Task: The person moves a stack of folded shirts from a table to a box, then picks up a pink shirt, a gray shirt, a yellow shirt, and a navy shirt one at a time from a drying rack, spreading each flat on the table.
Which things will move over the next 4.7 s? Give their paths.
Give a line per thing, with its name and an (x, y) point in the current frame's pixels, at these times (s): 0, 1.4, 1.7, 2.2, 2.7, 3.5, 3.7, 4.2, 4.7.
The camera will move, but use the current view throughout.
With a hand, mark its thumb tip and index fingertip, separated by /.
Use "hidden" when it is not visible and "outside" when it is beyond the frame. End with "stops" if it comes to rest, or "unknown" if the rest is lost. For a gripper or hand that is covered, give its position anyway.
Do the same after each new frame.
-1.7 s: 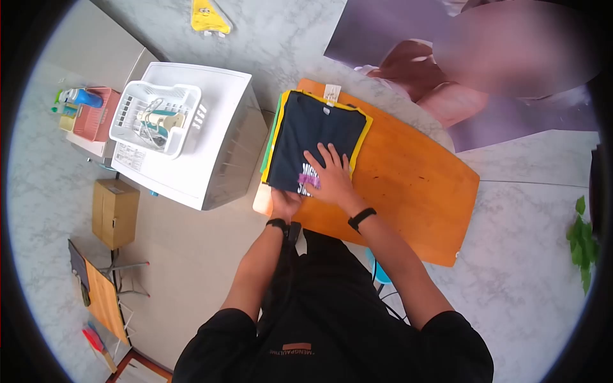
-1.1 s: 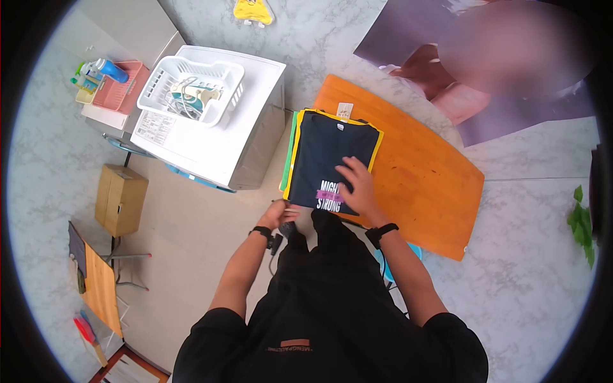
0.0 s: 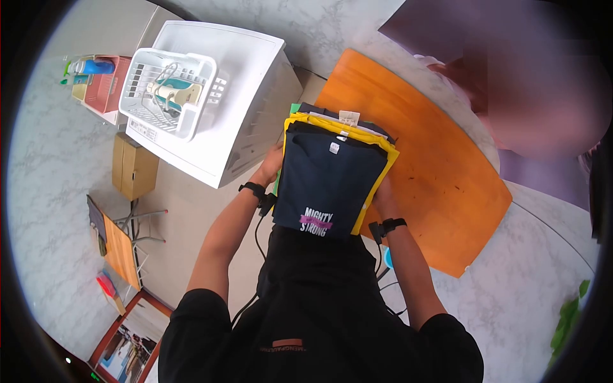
stack of folded shirts: (332, 175) (328, 190) (322, 197) (277, 232) (200, 267) (134, 274) (128, 267) (111, 250) (100, 234)
left hand: (294, 146)/(299, 145) (291, 169)/(298, 166) (282, 180)/(291, 175) (225, 229)/(238, 219) (172, 279)/(181, 272) (133, 290)/(136, 283) (128, 282)/(130, 275) (109, 264)/(112, 258) (97, 247)/(102, 242)
right hand: (379, 161)/(366, 158) (372, 171)/(358, 170) (366, 175)/(351, 175) (311, 205)/(295, 205) (189, 241)/(189, 247) (115, 254)/(120, 261) (111, 248)/(115, 254) (98, 230)/(104, 236) (92, 214)/(98, 218)

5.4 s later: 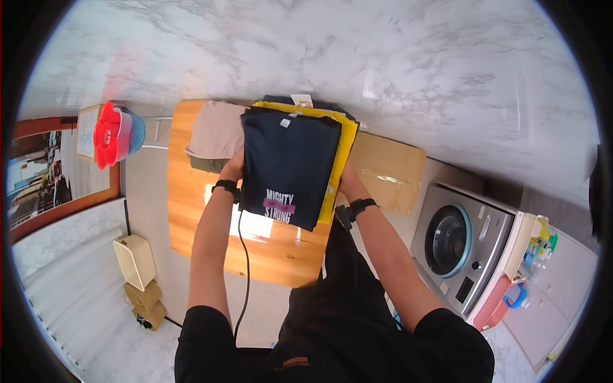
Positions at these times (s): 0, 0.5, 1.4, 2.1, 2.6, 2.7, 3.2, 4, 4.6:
stack of folded shirts: (293, 165) (294, 159) (302, 151) (302, 151) (302, 151) (302, 151) (302, 151) (302, 151) hidden
left hand: (253, 138)/(265, 137) (248, 128)/(260, 129) (302, 185)/(292, 158) (294, 178)/(287, 150) (274, 256)/(275, 244) (281, 265)/(284, 256) (331, 300)/(336, 296) (346, 368)/(346, 366) outside
right hand: (338, 144)/(325, 144) (340, 137)/(325, 137) (303, 163)/(293, 139) (359, 173)/(366, 154) (364, 326)/(366, 320) (356, 334)/(359, 328) (325, 356)/(328, 351) (309, 375)/(311, 373) outside

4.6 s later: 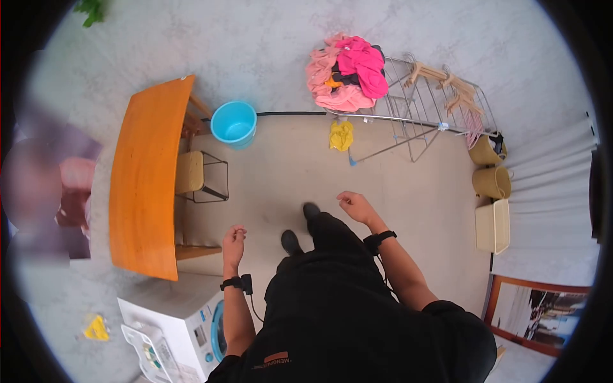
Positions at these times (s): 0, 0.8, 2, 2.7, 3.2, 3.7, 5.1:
bright pink T-shirt: (363, 65) (362, 52) (338, 15) (283, 36) (241, 48) (205, 81) (133, 156)
left hand: (240, 230)/(243, 227) (271, 121)/(273, 120) (325, 4)/outside (243, 36)/(244, 39) (201, 72)/(198, 70) (162, 109)/(160, 107) (111, 217)/(109, 212)
right hand: (342, 202)/(338, 198) (365, 54)/(373, 43) outside outside outside (238, 23)/(245, 26) (144, 99)/(141, 100)

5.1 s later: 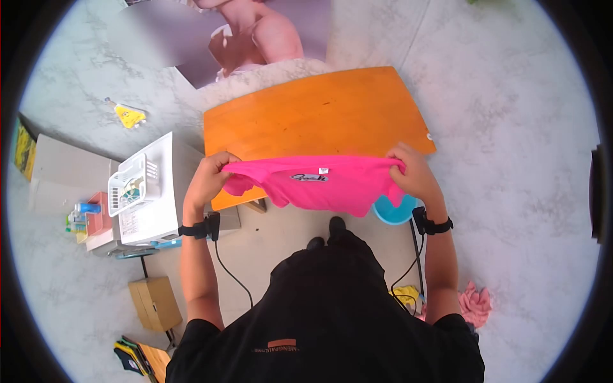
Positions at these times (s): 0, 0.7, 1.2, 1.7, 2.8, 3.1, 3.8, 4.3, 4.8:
bright pink T-shirt: (316, 182) (311, 151) (292, 167) (258, 131) (268, 137) stops
left hand: (234, 171)/(238, 166) (229, 166)/(216, 173) (205, 183)/(198, 186) (191, 118)/(192, 120) (213, 125)/(212, 123) (227, 130)/(220, 116) (239, 153)/(237, 138) (259, 196)/(252, 176) (258, 208)/(255, 193)
right hand: (395, 165)/(392, 159) (379, 110)/(377, 111) (364, 123)/(366, 123) (310, 77)/(312, 78) (312, 96)/(316, 96) (300, 110)/(304, 93) (302, 136)/(302, 122) (315, 174)/(309, 153) (326, 188)/(320, 178)

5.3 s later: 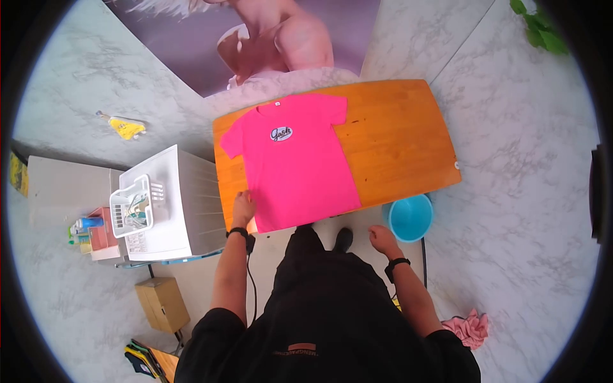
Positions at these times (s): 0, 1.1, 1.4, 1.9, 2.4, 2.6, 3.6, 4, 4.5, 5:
dark gray T-shirt: hidden (454, 358) (454, 358) (454, 358) (454, 358) (454, 358) (462, 381) outside outside outside
left hand: (252, 199)/(250, 191) (266, 142)/(262, 122) (287, 207)/(294, 188) (285, 213)/(289, 195) (347, 249)/(350, 245) (366, 268)/(368, 265) (424, 274)/(424, 276) (461, 302)/(461, 302) (476, 344)/(477, 343) (475, 338)/(478, 336)
right hand: (372, 233)/(370, 230) (360, 250)/(360, 247) (361, 259)/(362, 255) (364, 282)/(366, 279) (405, 322)/(406, 318) (423, 343)/(424, 340) outside outside unknown

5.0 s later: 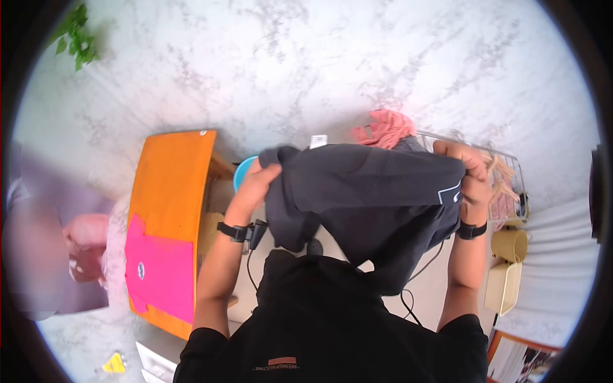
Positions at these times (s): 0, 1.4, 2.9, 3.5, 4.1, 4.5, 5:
dark gray T-shirt: (369, 201) (180, 284) (161, 282) (148, 279) (150, 287) (163, 293) (107, 298)
left hand: (279, 164)/(291, 153) (145, 310)/(143, 304) (146, 340)/(146, 341) (131, 356)/(134, 356) (149, 373)/(152, 374) (167, 381)/(170, 381) (110, 359)/(111, 359)
right hand: (461, 185)/(461, 178) (195, 247)/(187, 242) (148, 207)/(148, 204) (119, 188)/(117, 188) (143, 197)/(144, 194) (156, 194)/(158, 197) (86, 205)/(89, 203)

